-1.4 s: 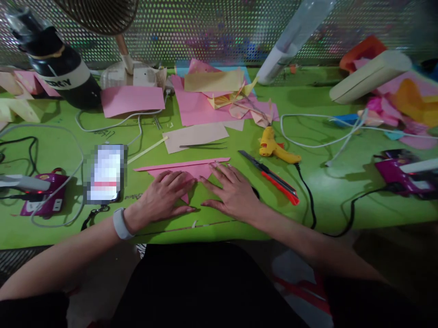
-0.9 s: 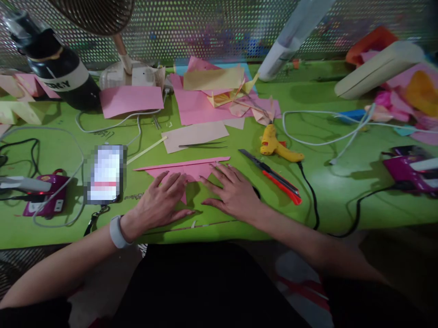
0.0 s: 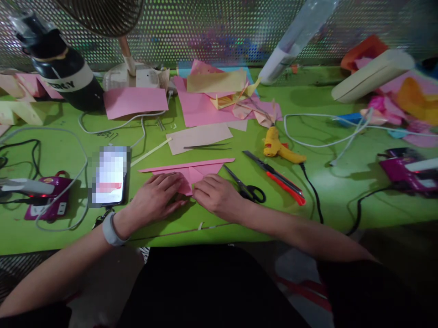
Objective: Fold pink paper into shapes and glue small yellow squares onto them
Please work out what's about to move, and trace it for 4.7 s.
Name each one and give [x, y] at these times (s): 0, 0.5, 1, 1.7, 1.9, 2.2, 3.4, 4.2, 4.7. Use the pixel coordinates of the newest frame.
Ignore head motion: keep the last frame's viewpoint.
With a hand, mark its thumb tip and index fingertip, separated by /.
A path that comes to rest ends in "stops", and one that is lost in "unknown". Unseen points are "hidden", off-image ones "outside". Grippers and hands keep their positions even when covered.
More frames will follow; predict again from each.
folded pink paper: [190, 174] [188, 170] [188, 168] [189, 168] [189, 166] [190, 166] [191, 165] [193, 163] [193, 161]
left hand: [186, 202]/[186, 182] [180, 182]/[183, 180] [182, 181]/[185, 177] [178, 190]/[188, 182] [180, 190]/[189, 179] [186, 192]/[190, 177] [188, 202]/[191, 176] [188, 204]/[193, 170] [189, 203]/[195, 169]
right hand: [196, 191]/[197, 195] [191, 189]/[192, 178] [191, 185]/[183, 176] [194, 188]/[189, 181] [195, 185]/[190, 176] [195, 183]/[190, 174] [201, 182]/[195, 178] [205, 178]/[195, 173] [206, 177]/[195, 174]

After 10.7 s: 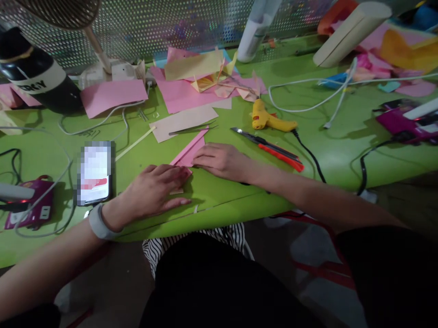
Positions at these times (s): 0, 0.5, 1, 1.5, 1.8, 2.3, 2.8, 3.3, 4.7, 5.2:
left hand: [188, 203]/[190, 176] [182, 180]/[187, 167] [183, 182]/[184, 170] [181, 178]/[184, 167] [173, 170]/[180, 160] [182, 176]/[177, 170] [179, 172]/[180, 160] [175, 169]/[179, 165] [185, 174]/[188, 162] [183, 177]/[186, 167]
right hand: [198, 165]/[192, 165] [192, 162]/[195, 163] [194, 154]/[198, 157] [196, 154]/[197, 156] [196, 154]/[198, 158] [196, 157]/[197, 159] [194, 156]/[197, 160] [193, 154]/[195, 155] [203, 155]/[197, 156] [195, 156]/[200, 162]

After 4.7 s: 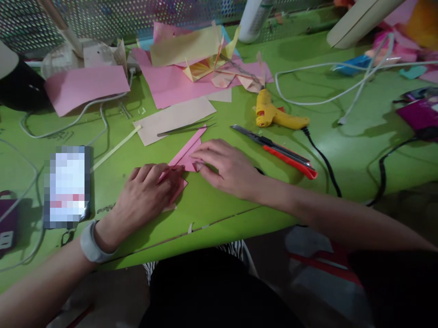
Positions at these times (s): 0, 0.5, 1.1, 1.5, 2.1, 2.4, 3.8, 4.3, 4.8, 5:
left hand: [177, 186]/[180, 171] [175, 188]/[178, 176] [174, 189]/[179, 174] [175, 189]/[178, 175] [174, 187]/[181, 171] [174, 188]/[181, 172] [185, 200]/[180, 170] stops
right hand: [197, 164]/[190, 164] [188, 164]/[194, 171] [189, 163]/[193, 169] [189, 167]/[194, 172] [199, 181]/[189, 166] [196, 186]/[188, 169] [191, 196]/[189, 172] [188, 197]/[189, 174] [191, 196]/[188, 175] [192, 167]/[194, 172]

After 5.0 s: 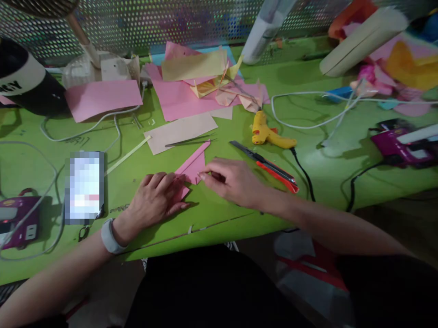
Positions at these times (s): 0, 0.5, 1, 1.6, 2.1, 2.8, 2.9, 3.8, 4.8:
folded pink paper: [185, 176] [183, 177] [184, 177] [187, 175] [181, 181] [179, 178] [179, 178] [176, 179] [185, 193]
left hand: [190, 206]/[184, 179] [190, 210]/[183, 180] [190, 209]/[183, 180] [187, 204]/[185, 178] [190, 181]/[177, 177] [185, 179]/[175, 175] [184, 178]/[174, 175] [173, 176]/[171, 173] [176, 200]/[178, 186]
right hand: [197, 178]/[198, 181] [187, 183]/[195, 190] [194, 185]/[203, 194] [190, 184]/[203, 193] [193, 184]/[204, 194] [191, 182]/[205, 194] [192, 181]/[205, 194] [193, 181]/[204, 192] [199, 190]/[206, 190]

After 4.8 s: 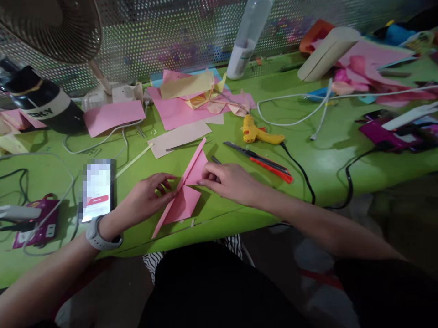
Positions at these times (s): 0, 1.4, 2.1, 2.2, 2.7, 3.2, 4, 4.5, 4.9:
left hand: [177, 193]/[179, 183] [182, 201]/[184, 199] [180, 203]/[183, 199] [179, 202]/[183, 198] [179, 201]/[183, 197] [182, 197]/[180, 185] [194, 207]/[183, 186] stops
right hand: [198, 184]/[204, 184] [190, 184]/[193, 181] [195, 181]/[190, 182] [196, 183]/[191, 183] [199, 185]/[191, 188] [199, 186]/[191, 189] [195, 181]/[196, 182] [192, 207]/[187, 183] [190, 213]/[190, 184]

